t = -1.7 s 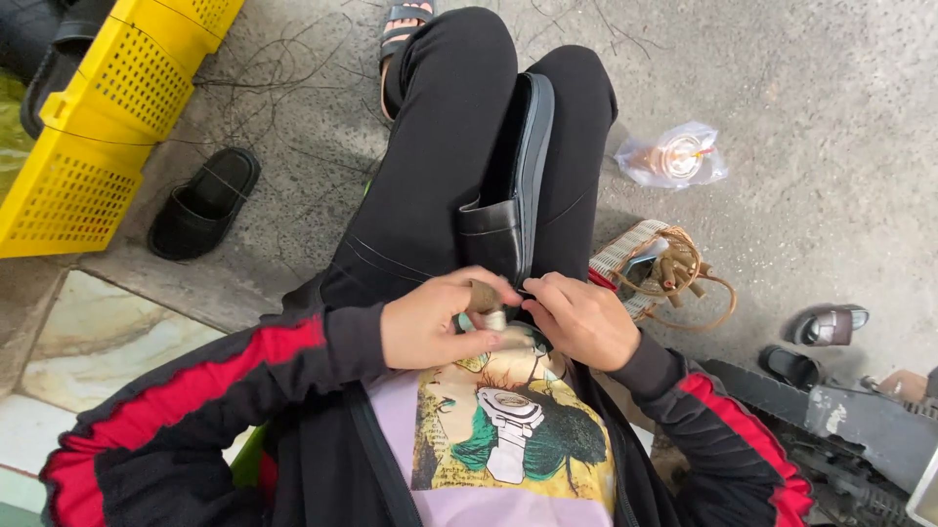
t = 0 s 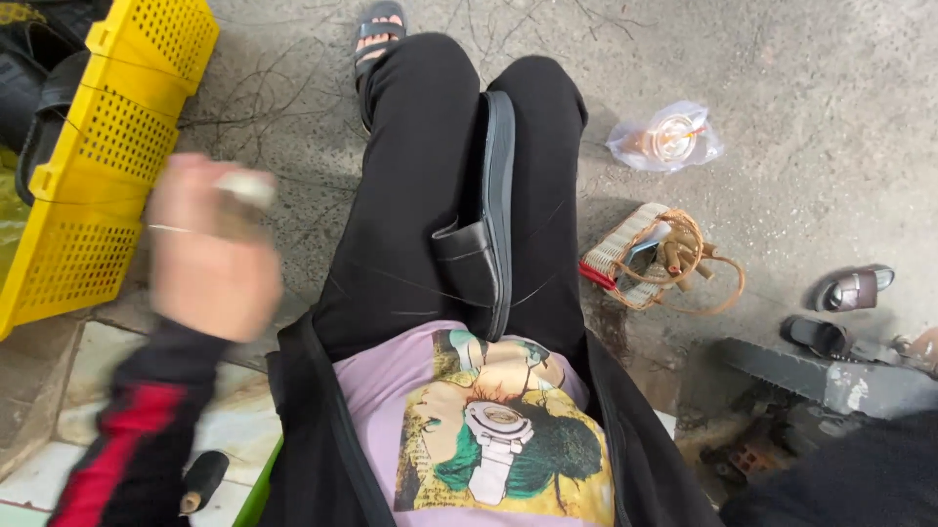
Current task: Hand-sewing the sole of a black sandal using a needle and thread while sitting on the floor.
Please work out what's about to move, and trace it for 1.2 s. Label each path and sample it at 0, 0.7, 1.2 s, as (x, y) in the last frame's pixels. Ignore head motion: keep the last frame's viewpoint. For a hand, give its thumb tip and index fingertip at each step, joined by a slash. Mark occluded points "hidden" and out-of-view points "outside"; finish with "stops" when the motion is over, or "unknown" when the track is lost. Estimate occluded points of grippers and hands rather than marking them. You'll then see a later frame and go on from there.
wooden-handled sewing awl: (242, 202) (460, 234) hidden
black sewing thread: (410, 285) (390, 272) (382, 266)
left hand: (244, 228)/(242, 174) (480, 255)/(474, 252) (88, 239)/(70, 242)
right hand: (876, 304)/(868, 287) (506, 299)/(489, 274) (534, 318)/(501, 293)

